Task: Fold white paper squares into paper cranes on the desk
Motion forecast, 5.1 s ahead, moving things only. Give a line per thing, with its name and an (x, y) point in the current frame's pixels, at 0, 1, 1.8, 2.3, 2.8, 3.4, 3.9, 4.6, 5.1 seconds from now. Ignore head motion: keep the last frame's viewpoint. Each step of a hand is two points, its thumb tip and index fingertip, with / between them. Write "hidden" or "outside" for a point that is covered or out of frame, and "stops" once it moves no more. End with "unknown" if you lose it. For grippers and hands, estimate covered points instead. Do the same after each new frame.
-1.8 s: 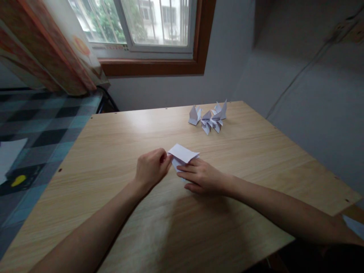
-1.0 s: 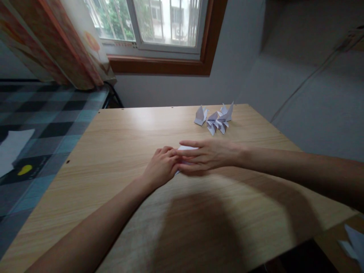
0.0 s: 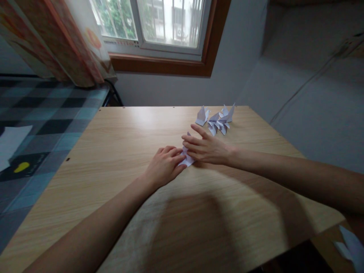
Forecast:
white origami paper crane: (187, 155) (187, 164) (188, 164) (187, 164) (183, 156) (178, 156) (180, 160) (182, 149) (187, 160)
left hand: (186, 166)/(186, 161) (181, 168)/(185, 167) (183, 173)/(184, 166) (180, 162)/(182, 158) (174, 155)/(173, 148) (174, 153)/(174, 152) (176, 150)/(177, 151) (174, 144)/(176, 144) (179, 162)/(183, 164)
right hand: (191, 152)/(185, 157) (190, 182)/(185, 156) (200, 185)/(192, 166) (194, 167)/(191, 159) (189, 154)/(191, 151) (189, 151)/(190, 151) (181, 154)/(182, 143) (189, 142)/(184, 145) (193, 156)/(189, 156)

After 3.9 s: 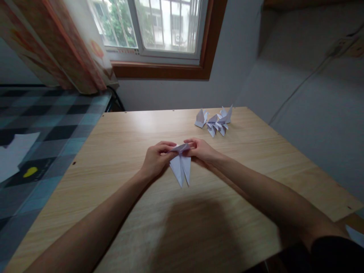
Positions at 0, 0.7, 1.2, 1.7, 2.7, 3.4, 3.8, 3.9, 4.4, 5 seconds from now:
white origami paper crane: (181, 161) (182, 150) (187, 161) (187, 159) (189, 161) (190, 161) stops
left hand: (177, 152)/(177, 153) (174, 146)/(176, 146) (180, 163)/(183, 165) (180, 161)/(178, 154) (182, 166)/(184, 161) (190, 169)/(184, 171) (187, 169)/(190, 167) (189, 171)/(190, 168) (189, 174)/(190, 166) (188, 171)/(190, 167)
right hand: (182, 155)/(182, 144) (189, 144)/(184, 146) (194, 158)/(190, 157) (195, 157)/(192, 151) (196, 182)/(191, 174) (193, 166)/(194, 167) (193, 164)/(194, 166) (195, 166)/(194, 167) (193, 156)/(189, 149) (199, 157)/(193, 159)

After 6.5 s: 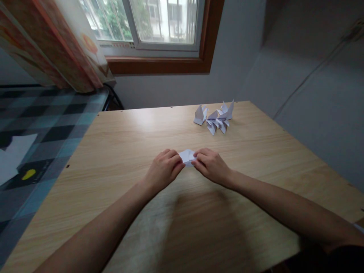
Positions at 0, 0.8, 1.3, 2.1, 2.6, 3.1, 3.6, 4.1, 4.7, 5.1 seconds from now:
white origami paper crane: (188, 157) (191, 158) (190, 161) (192, 160) (182, 153) (176, 152) (172, 148) (169, 146) stops
left hand: (184, 164)/(181, 166) (186, 173)/(189, 164) (186, 174)/(190, 163) (185, 172)/(190, 166) (177, 155)/(170, 143) (177, 153)/(166, 149) (180, 155)/(180, 155) (177, 154)/(179, 152) (179, 156)/(179, 152) (180, 156)/(178, 153)
right hand: (192, 162)/(195, 164) (201, 161)/(198, 161) (193, 157)/(188, 159) (193, 155)/(188, 153) (183, 156)/(183, 153) (178, 151)/(182, 147) (180, 153)/(179, 155) (178, 161)/(174, 158) (182, 155)/(176, 153) (178, 155)/(175, 155)

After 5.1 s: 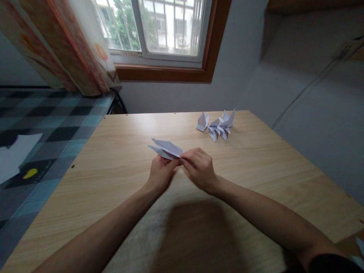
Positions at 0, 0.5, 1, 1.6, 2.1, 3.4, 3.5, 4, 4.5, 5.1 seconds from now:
white origami paper crane: (172, 152) (180, 159) (182, 166) (183, 166) (183, 164) (176, 152) (175, 154) (180, 162) (182, 150) (182, 151)
left hand: (184, 160)/(181, 157) (184, 159)/(183, 153) (186, 161)/(179, 163) (180, 160)/(179, 159) (184, 167)/(181, 161) (179, 159)/(179, 157) (177, 157)/(177, 157) (177, 158)/(173, 156) (182, 162)/(180, 161) (180, 161)/(176, 160)
right hand: (182, 160)/(179, 159) (179, 156)/(181, 155) (179, 155)/(183, 159) (186, 158)/(185, 156) (187, 166)/(185, 158) (183, 164)/(177, 159) (185, 162)/(178, 160) (185, 164)/(180, 158) (185, 160)/(185, 164) (183, 161)/(188, 151)

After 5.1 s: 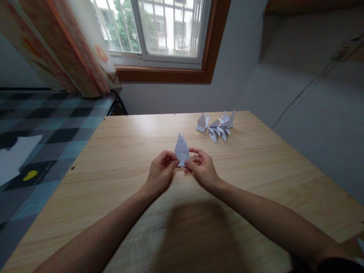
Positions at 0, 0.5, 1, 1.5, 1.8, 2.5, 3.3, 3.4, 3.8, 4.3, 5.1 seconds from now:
white origami paper crane: (182, 152) (181, 152) (181, 152) (182, 151) (183, 154) (180, 160) (184, 168) (184, 168) (182, 165) (182, 163) (184, 160)
left hand: (180, 162)/(176, 161) (185, 166)/(180, 159) (183, 164)/(183, 159) (182, 162)/(178, 159) (180, 161)/(174, 163) (184, 165)/(179, 160) (187, 170)/(186, 168) (187, 170)/(185, 169) (185, 167)/(183, 167) (186, 164)/(182, 167) (186, 168)/(181, 172)
right hand: (183, 162)/(188, 152) (180, 168)/(185, 163) (181, 169)/(187, 161) (183, 164)/(188, 157) (185, 163)/(187, 163) (180, 169)/(181, 168) (192, 160)/(188, 155) (192, 160)/(190, 157) (190, 159)/(192, 161) (184, 164)/(189, 161) (187, 160)/(187, 152)

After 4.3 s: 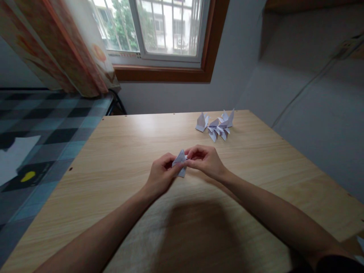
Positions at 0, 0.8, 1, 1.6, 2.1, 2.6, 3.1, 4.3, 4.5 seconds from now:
white origami paper crane: (181, 163) (183, 160) (181, 163) (184, 166) (182, 150) (183, 146) (204, 128) (212, 131) (212, 131)
left hand: (186, 164)/(182, 167) (185, 167)/(181, 172) (187, 169)/(183, 169) (178, 166)/(177, 172) (162, 153)/(154, 151) (161, 150)/(153, 149) (161, 150)/(155, 149) (176, 227)/(182, 179) (176, 227)/(182, 179)
right hand: (184, 164)/(189, 161) (186, 160)/(187, 152) (183, 170)/(184, 157) (187, 162)/(187, 153) (203, 145)/(206, 139) (204, 144)/(205, 142) (205, 139)/(207, 129) (215, 224)/(198, 178) (213, 224)/(197, 180)

